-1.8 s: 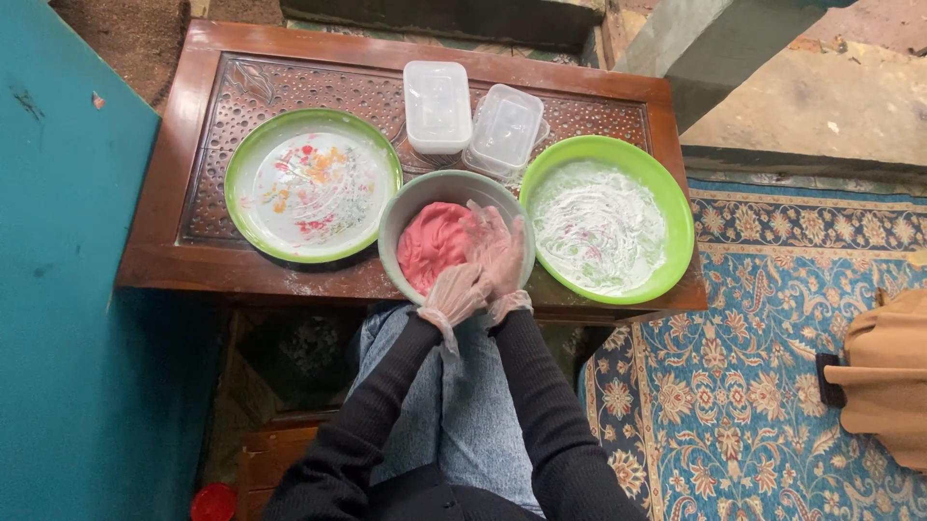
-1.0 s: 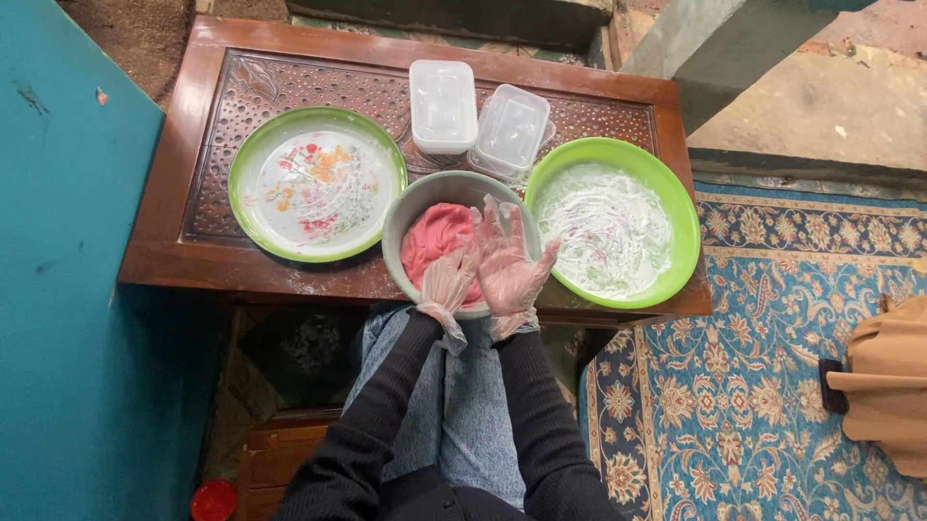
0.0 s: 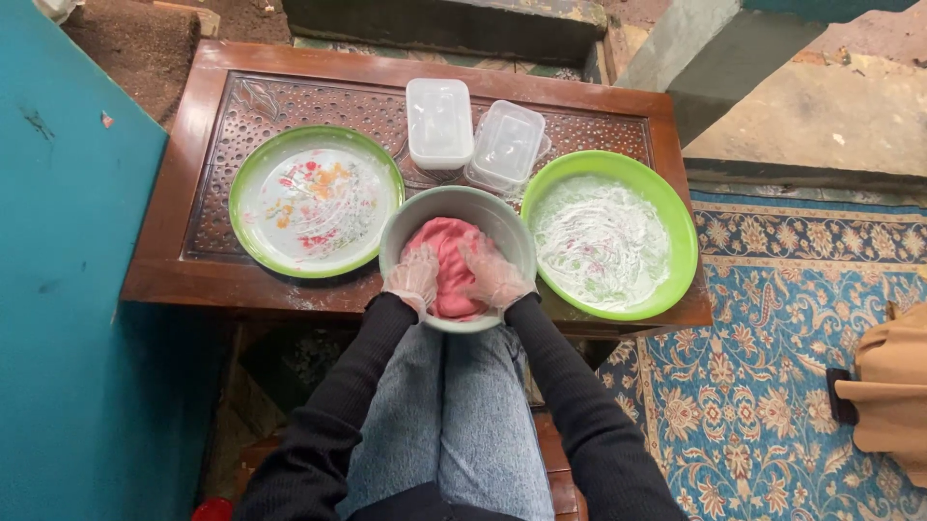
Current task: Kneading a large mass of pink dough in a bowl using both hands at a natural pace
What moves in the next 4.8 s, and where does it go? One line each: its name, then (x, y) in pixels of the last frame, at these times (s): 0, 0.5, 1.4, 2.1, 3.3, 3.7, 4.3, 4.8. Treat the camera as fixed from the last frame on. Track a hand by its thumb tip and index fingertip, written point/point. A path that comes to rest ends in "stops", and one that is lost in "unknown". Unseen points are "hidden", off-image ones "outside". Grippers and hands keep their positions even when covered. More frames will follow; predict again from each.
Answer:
pink dough: (449, 265) (452, 260) (457, 260) (450, 265) (486, 293) (479, 290) (452, 268) (460, 277)
left hand: (427, 273)/(428, 249) (446, 277)/(433, 249) (406, 256)/(424, 245) (412, 254)/(421, 261) (437, 253)/(421, 227) (425, 235)/(442, 206) (476, 254)/(462, 228) (454, 251)/(456, 243)
right hand: (466, 299)/(463, 247) (457, 277)/(463, 243) (446, 253)/(437, 253) (461, 246)/(454, 238) (626, 104)/(631, 69) (574, 177)/(554, 149) (464, 256)/(465, 237) (481, 260)/(486, 244)

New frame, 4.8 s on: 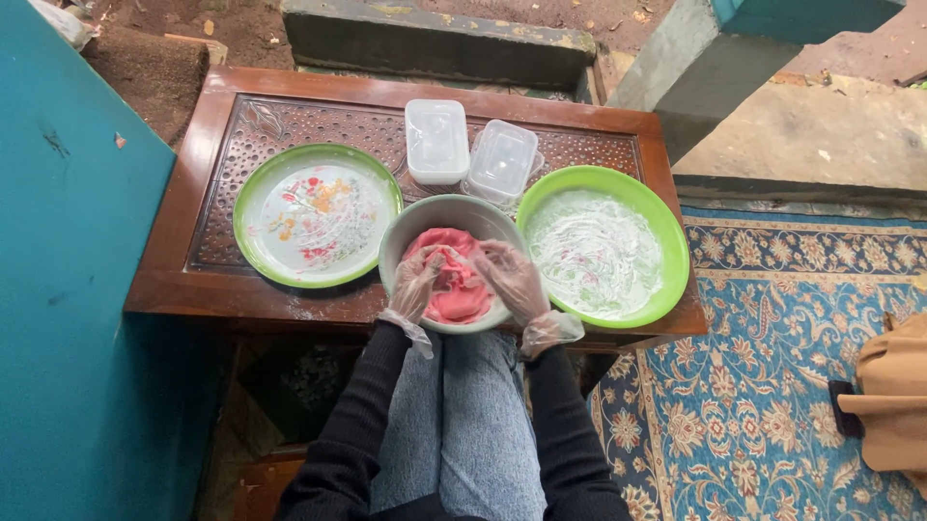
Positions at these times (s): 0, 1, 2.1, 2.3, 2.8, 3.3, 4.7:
left hand: (445, 250)/(447, 243) (466, 265)/(451, 235) (426, 245)/(434, 243) (419, 243)/(434, 247) (426, 247)/(439, 244) (445, 265)/(452, 245) (445, 254)/(451, 248)
right hand: (471, 257)/(475, 242) (463, 258)/(465, 245) (487, 246)/(483, 239) (500, 245)/(496, 238) (539, 248)/(526, 237) (443, 282)/(457, 245) (485, 286)/(457, 277)

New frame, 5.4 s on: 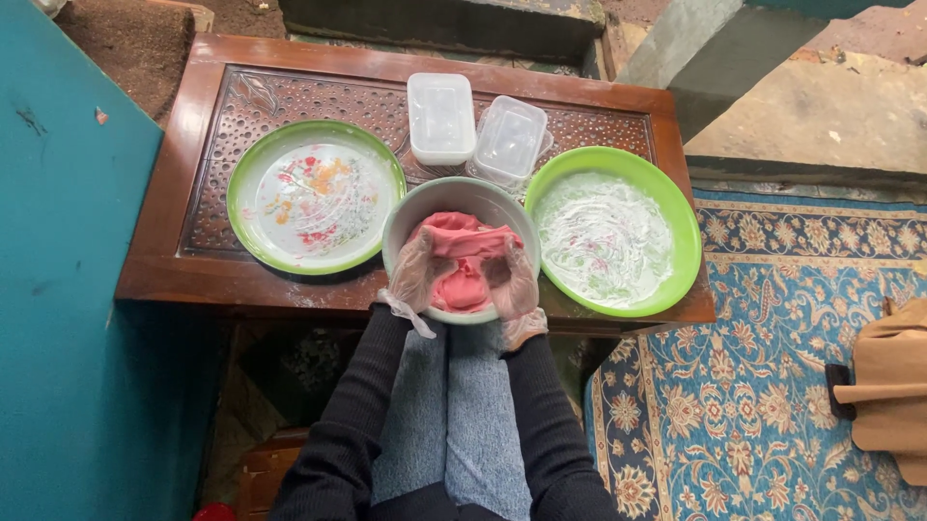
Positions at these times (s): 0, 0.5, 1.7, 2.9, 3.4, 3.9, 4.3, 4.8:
pink dough: (462, 258) (463, 258) (455, 251) (465, 255) (445, 248) (455, 253) stops
left hand: (432, 225)/(440, 242) (425, 220)/(448, 228) (461, 242)/(459, 223) (414, 223)/(449, 231) (448, 265)/(453, 240) (460, 257)/(456, 236) (455, 242)/(456, 238) (427, 236)/(437, 243)
right hand: (498, 222)/(500, 232) (539, 233)/(535, 228) (466, 227)/(468, 232) (564, 235)/(532, 223) (442, 272)/(468, 228) (488, 249)/(483, 233) (502, 237)/(496, 239) (515, 240)/(502, 237)

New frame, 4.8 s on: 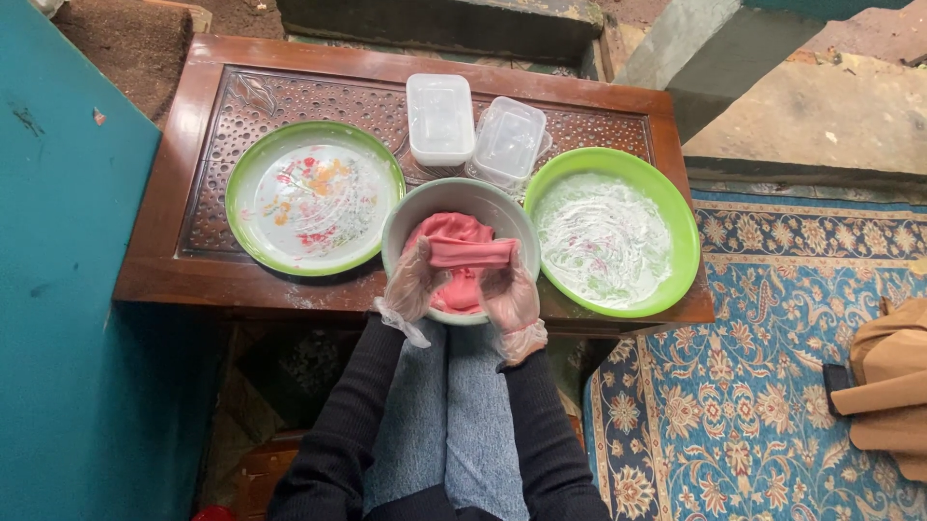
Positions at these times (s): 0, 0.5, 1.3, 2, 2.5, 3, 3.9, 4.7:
left hand: (428, 239)/(439, 246) (437, 239)/(447, 236) (460, 232)/(458, 223) (442, 244)/(442, 257) (429, 238)/(443, 243) (457, 277)/(461, 253) (452, 245)/(449, 237) (436, 240)/(436, 232)
right hand: (517, 242)/(503, 240) (549, 239)/(536, 229) (491, 248)/(483, 242) (521, 241)/(512, 248) (559, 243)/(546, 240) (436, 275)/(469, 231) (506, 242)/(503, 242) (538, 238)/(532, 231)

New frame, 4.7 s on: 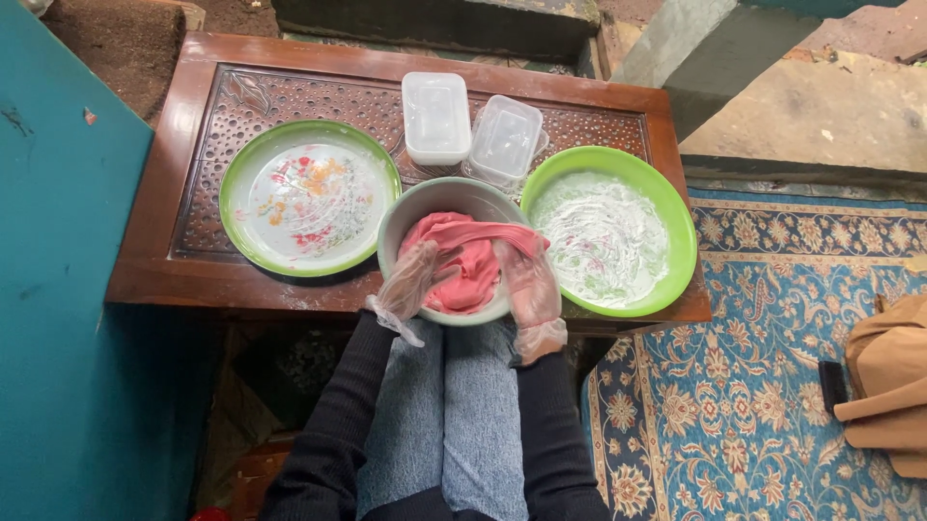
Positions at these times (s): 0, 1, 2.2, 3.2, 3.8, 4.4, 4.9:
left hand: (434, 240)/(434, 233) (452, 260)/(448, 237) (437, 234)/(437, 252) (454, 252)/(456, 252) (463, 272)/(452, 242) (432, 254)/(437, 251) (442, 254)/(443, 241)
right hand: (535, 238)/(530, 231) (463, 259)/(466, 257) (545, 247)/(537, 243) (478, 255)/(490, 235) (494, 253)/(491, 249) (536, 245)/(529, 244) (474, 258)/(491, 227)

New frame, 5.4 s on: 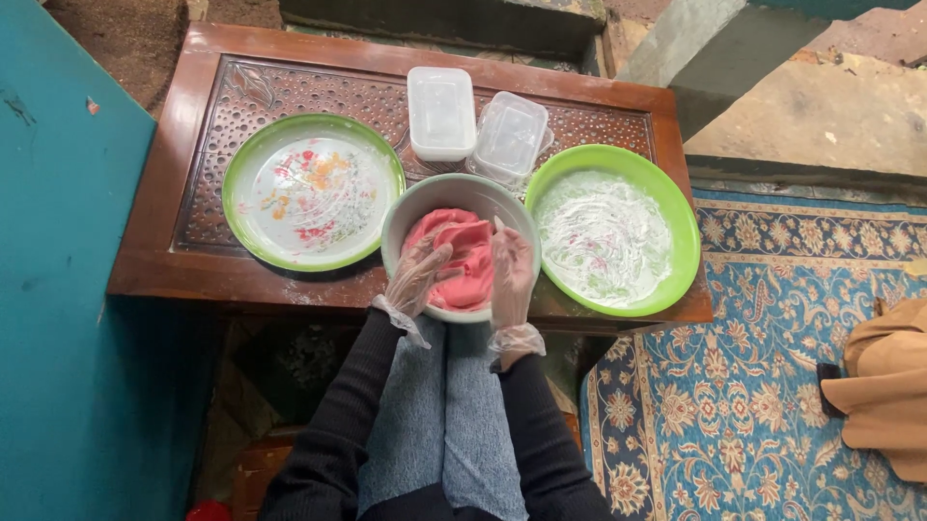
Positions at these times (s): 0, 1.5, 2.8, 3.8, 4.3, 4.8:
pink dough: (458, 256) (466, 255) (451, 249) (462, 254) (446, 241) (454, 252)
left hand: (452, 248)/(451, 224) (430, 233)/(437, 237) (458, 249)/(454, 228) (423, 230)/(441, 235) (457, 254)/(467, 222) (452, 244)/(451, 237)
right hand: (491, 255)/(498, 236) (562, 245)/(543, 236) (473, 243)/(480, 253) (552, 240)/(538, 234) (421, 281)/(454, 229) (493, 263)/(493, 240)

